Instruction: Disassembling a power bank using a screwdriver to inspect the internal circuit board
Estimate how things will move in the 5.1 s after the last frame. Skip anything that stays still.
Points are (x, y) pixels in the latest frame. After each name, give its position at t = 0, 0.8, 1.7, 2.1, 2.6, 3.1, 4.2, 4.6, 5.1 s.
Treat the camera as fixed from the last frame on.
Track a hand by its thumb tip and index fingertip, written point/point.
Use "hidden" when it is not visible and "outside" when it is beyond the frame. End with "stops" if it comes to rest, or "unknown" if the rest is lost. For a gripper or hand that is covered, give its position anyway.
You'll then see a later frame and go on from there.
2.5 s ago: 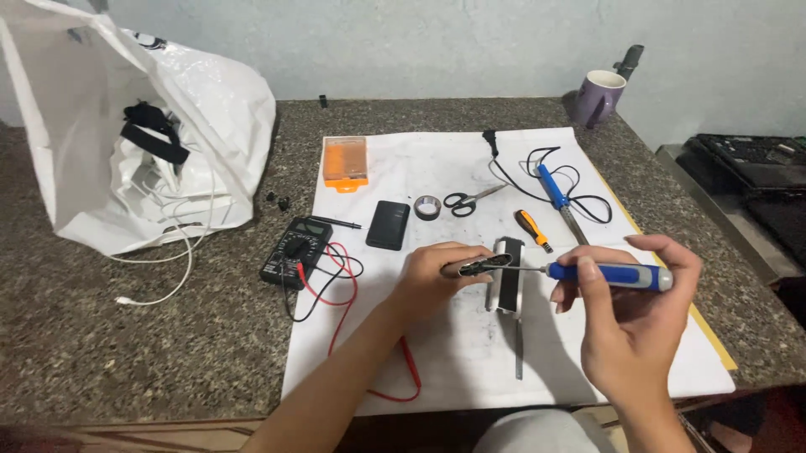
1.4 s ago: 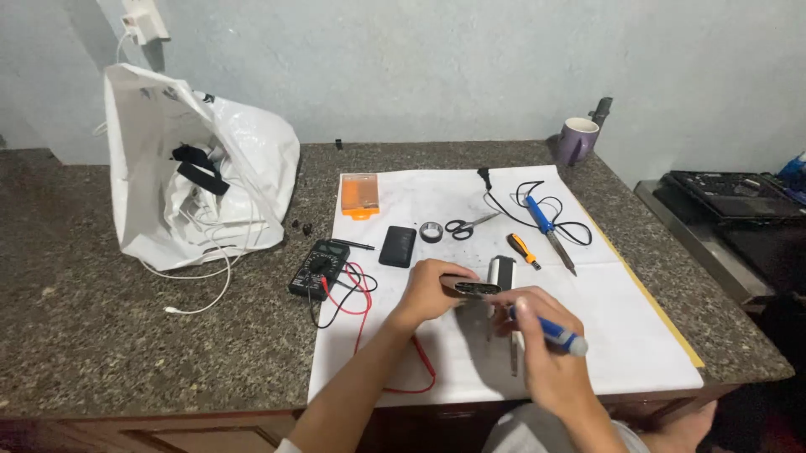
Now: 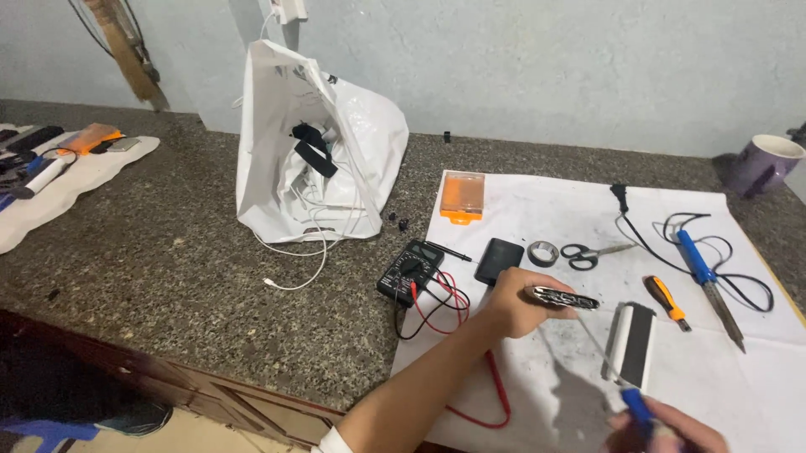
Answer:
blue and gray screwdriver: hidden (617, 403) (595, 370) (606, 363) (610, 376) (608, 377) (615, 378) (617, 388) (610, 243)
opened metallic power bank: (558, 298) (560, 307) (565, 321) (565, 318) (566, 322) (568, 324) (569, 328) (574, 332) (559, 289)
left hand: (576, 315)/(572, 297) (585, 325)/(583, 307) (551, 324)/(583, 319) (551, 322)/(583, 317) (556, 324)/(582, 317) (544, 323)/(582, 319) (546, 323)/(583, 320) (553, 322)/(585, 321) (541, 317)/(543, 299)

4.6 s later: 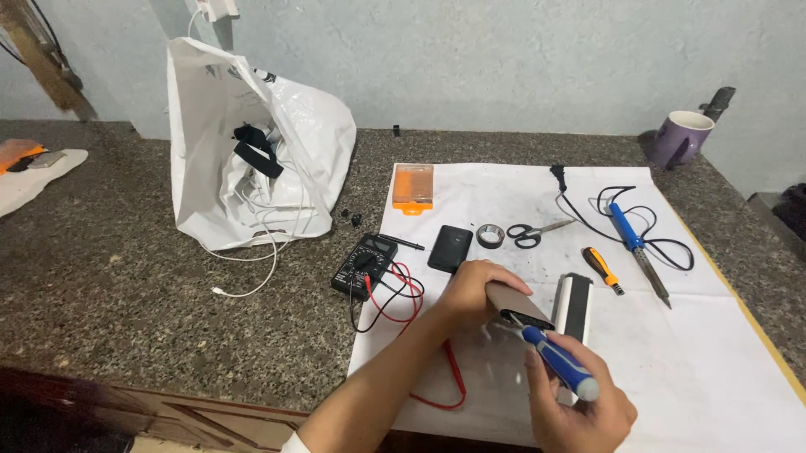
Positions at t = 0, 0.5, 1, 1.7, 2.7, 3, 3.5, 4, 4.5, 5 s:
blue and gray screwdriver: (552, 355) (537, 220) (553, 265) (554, 248) (585, 206) (587, 223) (608, 269) (619, 294) (633, 292) (618, 289)
opened metallic power bank: (519, 308) (506, 269) (505, 284) (505, 278) (520, 273) (521, 278) (519, 276) (515, 285) stops
left hand: (500, 301)/(528, 296) (492, 298)/(492, 280) (509, 300)/(510, 294) (514, 298)/(495, 297) (517, 297)/(507, 288) (519, 297)/(505, 294) (522, 297)/(502, 294) (521, 303)/(487, 298) (521, 300)/(508, 298) (521, 302)/(525, 289)
right hand: (533, 345)/(550, 337) (516, 229)/(531, 253) (534, 256)/(544, 275) (533, 254)/(568, 283) (574, 208)/(576, 227) (578, 217)/(578, 220) (599, 260)/(596, 262) (605, 290)/(602, 283) (619, 283)/(611, 279) (601, 287)/(599, 284)

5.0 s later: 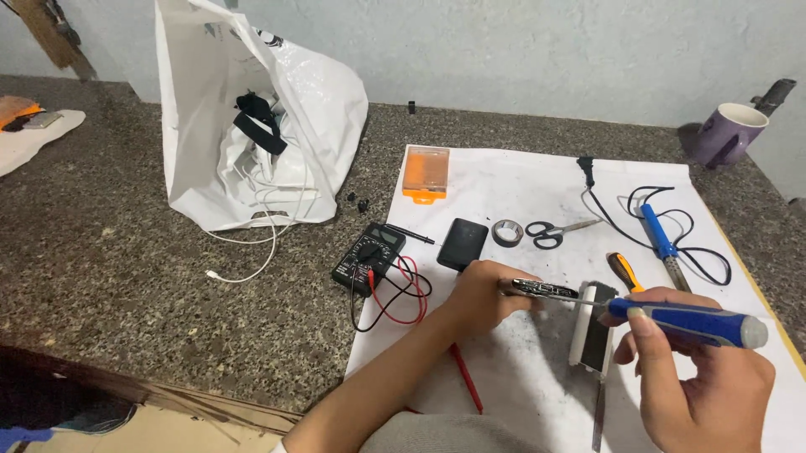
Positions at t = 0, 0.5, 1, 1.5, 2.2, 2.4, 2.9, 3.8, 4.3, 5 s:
blue and gray screwdriver: (660, 316) (657, 319) (652, 322) (652, 327) (656, 327) (658, 330) (656, 330) (658, 336) (658, 336) (625, 360)
left hand: (536, 308)/(542, 295) (536, 308)/(542, 295) (534, 306)/(542, 294) (532, 305)/(539, 293) (536, 308)/(541, 291) (532, 305)/(539, 291) (536, 305)/(538, 289) (538, 306)/(524, 302) (538, 306)/(531, 299) (543, 302)/(521, 301)
right hand: (640, 311)/(636, 306) (635, 316)/(630, 306) (634, 318)/(627, 309) (632, 318)/(626, 309) (636, 321)/(635, 307) (639, 321)/(637, 310) (637, 322)/(637, 309) (640, 324)/(638, 319) (643, 324)/(643, 317) (610, 342)/(622, 363)

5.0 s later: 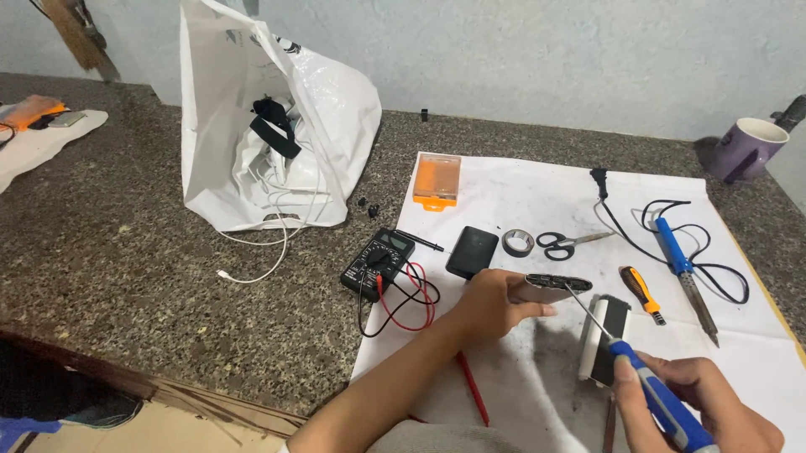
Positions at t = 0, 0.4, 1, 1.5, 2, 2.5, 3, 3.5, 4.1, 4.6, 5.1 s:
blue and gray screwdriver: (637, 375) (660, 383) (654, 383) (659, 385) (658, 384) (646, 378) (635, 380) (626, 381) (618, 394) stops
opened metallic power bank: (550, 288) (549, 297) (548, 296) (549, 296) (550, 297) (550, 296) (549, 297) (549, 296) (547, 304) stops
left hand: (554, 314)/(531, 312) (552, 319)/(543, 311) (551, 318)/(546, 307) (552, 318)/(547, 307) (553, 319)/(548, 309) (552, 317)/(538, 312) (552, 317)/(543, 310) (551, 317)/(536, 313) (548, 320)/(553, 303) (540, 317)/(557, 305) (542, 319)/(558, 308)
right hand: (622, 356)/(635, 378) (668, 383)/(672, 402) (649, 369)/(652, 389) (649, 367)/(653, 392) (651, 365)/(655, 388) (647, 357)/(653, 381) (633, 363)/(644, 386) (615, 362)/(626, 396) (619, 379)/(628, 399) (618, 392)/(620, 420) (612, 388)/(616, 412)

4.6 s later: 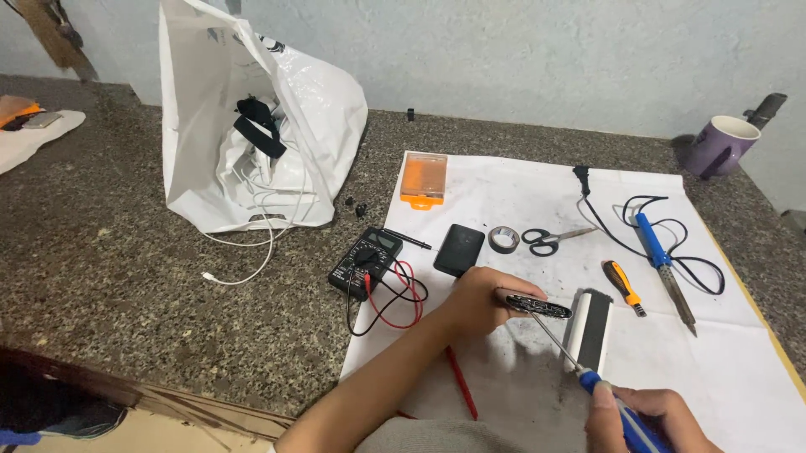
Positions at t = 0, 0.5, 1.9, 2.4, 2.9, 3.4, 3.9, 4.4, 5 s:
blue and gray screwdriver: (596, 388) (596, 385) (594, 390) (594, 386) (597, 387) (613, 386) (628, 394) (638, 395) (641, 363)
left hand: (526, 312)/(542, 300) (528, 314)/(542, 303) (522, 312)/(540, 304) (520, 313)/(541, 304) (532, 316)/(540, 306) (528, 315)/(539, 306) (516, 312)/(541, 306) stops
right hand: (601, 383)/(603, 410) (595, 379)/(600, 403) (595, 392)/(597, 408) (598, 379)/(603, 409) (595, 378)/(602, 404) (606, 374)/(604, 359) (623, 372)/(619, 363) (637, 365)/(623, 376) (616, 321)/(619, 358)

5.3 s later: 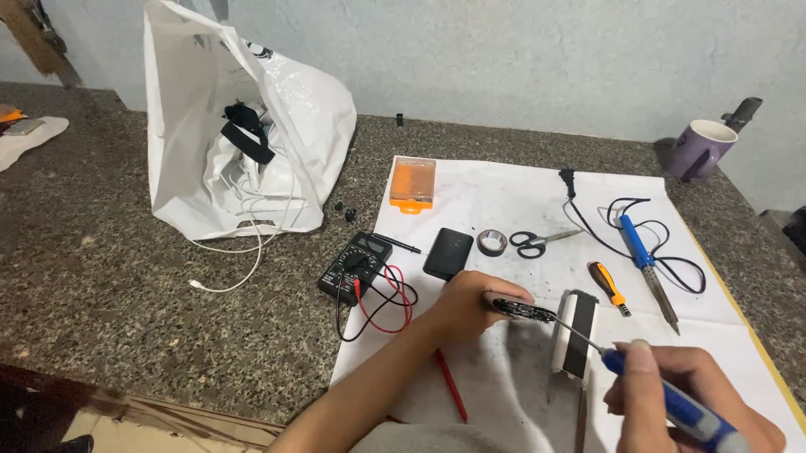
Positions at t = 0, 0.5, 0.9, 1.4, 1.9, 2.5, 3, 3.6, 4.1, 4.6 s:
blue and gray screwdriver: (639, 379) (620, 376) (614, 372) (600, 378) (594, 378) (585, 381) (583, 379) (575, 367) (624, 380) (614, 364)
left hand: (512, 315)/(530, 305) (505, 311)/(531, 306) (504, 311)/(530, 305) (507, 314)/(531, 305) (503, 311)/(530, 303) (505, 311)/(531, 307) (501, 311)/(530, 305) (490, 312)/(529, 307) (496, 309)/(531, 306) (503, 310)/(530, 308)
right hand: (637, 338)/(618, 370) (609, 339)/(596, 366) (600, 334)/(592, 361) (590, 348)/(580, 360) (601, 362)/(584, 363) (579, 359)/(570, 356) (575, 354)/(570, 351) (546, 325)/(559, 336) (615, 338)/(621, 358) (589, 328)/(595, 347)

